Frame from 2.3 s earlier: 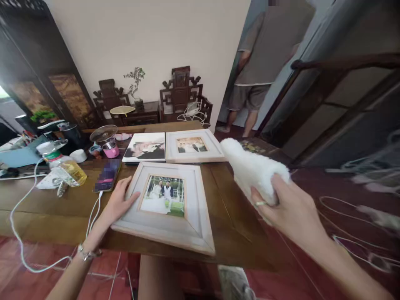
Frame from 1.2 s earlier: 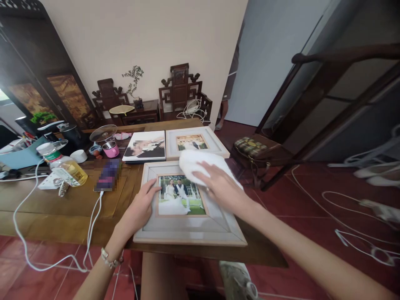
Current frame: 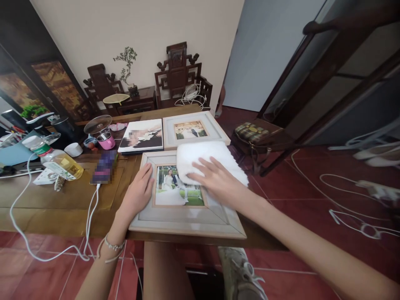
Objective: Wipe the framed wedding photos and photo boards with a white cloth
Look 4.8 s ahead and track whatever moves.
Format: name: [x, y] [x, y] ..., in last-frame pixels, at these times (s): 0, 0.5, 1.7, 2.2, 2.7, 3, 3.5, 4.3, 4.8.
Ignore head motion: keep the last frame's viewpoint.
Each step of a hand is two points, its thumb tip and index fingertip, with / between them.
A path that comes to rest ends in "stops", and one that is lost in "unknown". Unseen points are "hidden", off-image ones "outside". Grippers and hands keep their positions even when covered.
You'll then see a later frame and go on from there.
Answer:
white fluffy cloth: [208, 163] [206, 188] [210, 202] [194, 157] [185, 152] [220, 152] [254, 218] [232, 205] [204, 159]
left hand: [154, 179]/[154, 167] [153, 181]/[158, 168] [146, 183]/[156, 168] [150, 180]/[157, 169] [150, 181]/[157, 169] [147, 182]/[156, 170] stops
right hand: [210, 179]/[188, 175] [209, 212]/[179, 201] [207, 230]/[190, 230] [191, 173]/[172, 167] [186, 163]/[171, 162] [221, 165]/[201, 162] [262, 252]/[219, 240] [234, 236]/[199, 226] [203, 175]/[182, 164]

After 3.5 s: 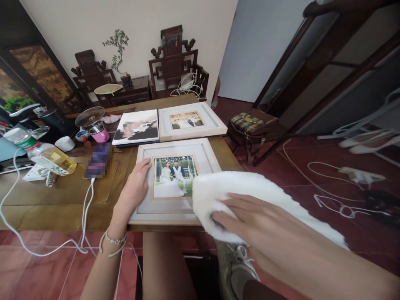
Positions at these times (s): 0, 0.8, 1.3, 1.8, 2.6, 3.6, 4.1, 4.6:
white fluffy cloth: [250, 204] [228, 193] [201, 149] [216, 199] [196, 167] [188, 185] [184, 150] [174, 190]
left hand: [143, 175]/[154, 163] [142, 176]/[154, 161] [143, 177]/[155, 161] [145, 175]/[154, 161] [147, 176]/[154, 161] [147, 175]/[154, 162] [149, 170]/[152, 157] [140, 163]/[150, 157]
right hand: [257, 236]/[215, 227] [230, 223]/[196, 215] [200, 165]/[179, 155] [214, 232]/[186, 223] [197, 190]/[173, 186] [188, 211]/[167, 209] [170, 170]/[158, 162] [160, 224]/[154, 218]

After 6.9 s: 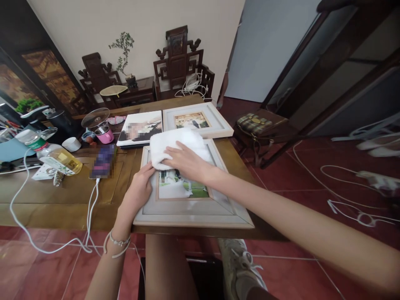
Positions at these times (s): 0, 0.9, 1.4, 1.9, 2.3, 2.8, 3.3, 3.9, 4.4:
white fluffy cloth: [179, 149] [244, 211] [210, 148] [227, 213] [207, 146] [226, 220] [202, 149] [208, 206] [203, 150]
right hand: [175, 164]/[158, 162] [233, 236]/[207, 230] [206, 164]/[189, 158] [222, 240]/[192, 233] [201, 162]/[185, 154] [210, 255]/[191, 249] [194, 168]/[180, 160] [200, 235]/[176, 227] [195, 169]/[180, 163]

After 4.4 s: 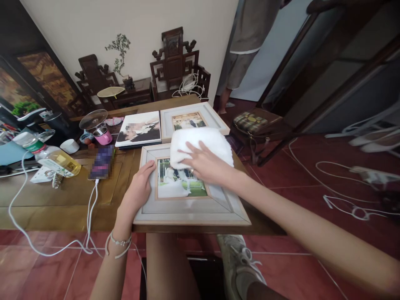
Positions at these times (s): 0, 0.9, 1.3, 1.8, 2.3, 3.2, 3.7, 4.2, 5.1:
white fluffy cloth: [201, 148] [196, 144] [211, 216] [189, 147] [200, 212] [182, 195] [246, 192] [180, 208] [199, 195]
left hand: [147, 176]/[157, 165] [154, 174]/[159, 162] [154, 177]/[159, 162] [153, 177]/[159, 163] [151, 177]/[159, 163] [147, 172]/[157, 163] [147, 173]/[157, 164] [150, 173]/[157, 164] [156, 177]/[159, 164]
right hand: [193, 167]/[179, 162] [187, 161]/[174, 156] [201, 252]/[181, 251] [183, 167]/[169, 161] [199, 244]/[171, 242] [167, 221]/[159, 219] [241, 223]/[230, 228] [154, 234]/[162, 238] [201, 218]/[178, 218]

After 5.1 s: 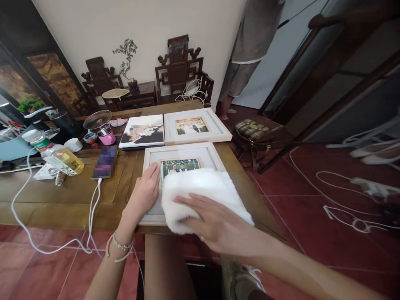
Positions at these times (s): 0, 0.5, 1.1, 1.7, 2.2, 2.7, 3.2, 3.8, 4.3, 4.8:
white fluffy cloth: [201, 198] [169, 149] [222, 146] [247, 189] [227, 161] [247, 189] [200, 202] [233, 174] [219, 163] [217, 180]
right hand: [203, 221]/[180, 220] [167, 160]/[152, 160] [227, 157]/[202, 156] [262, 214]/[220, 207] [230, 177]/[205, 168] [252, 209]/[224, 210] [194, 231]/[182, 228] [248, 190]/[219, 191] [214, 183]/[199, 180] [219, 202]/[191, 194]

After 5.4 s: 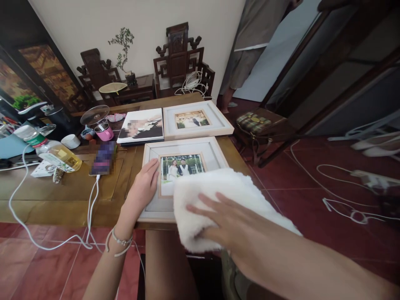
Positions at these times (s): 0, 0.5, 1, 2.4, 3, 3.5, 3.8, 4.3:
white fluffy cloth: [222, 207] [200, 144] [214, 197] [194, 159] [184, 188] [250, 186] [226, 156] [234, 196]
left hand: [158, 172]/[162, 162] [159, 172]/[162, 162] [158, 172]/[162, 162] [160, 171]/[160, 157] [152, 169]/[154, 151] [161, 175]/[163, 160] stops
right hand: [224, 228]/[192, 225] [198, 167]/[177, 158] [203, 233]/[182, 221] [190, 179]/[169, 173] [164, 214]/[161, 213] [237, 214]/[221, 219] [221, 176]/[201, 174] [233, 224]/[206, 224]

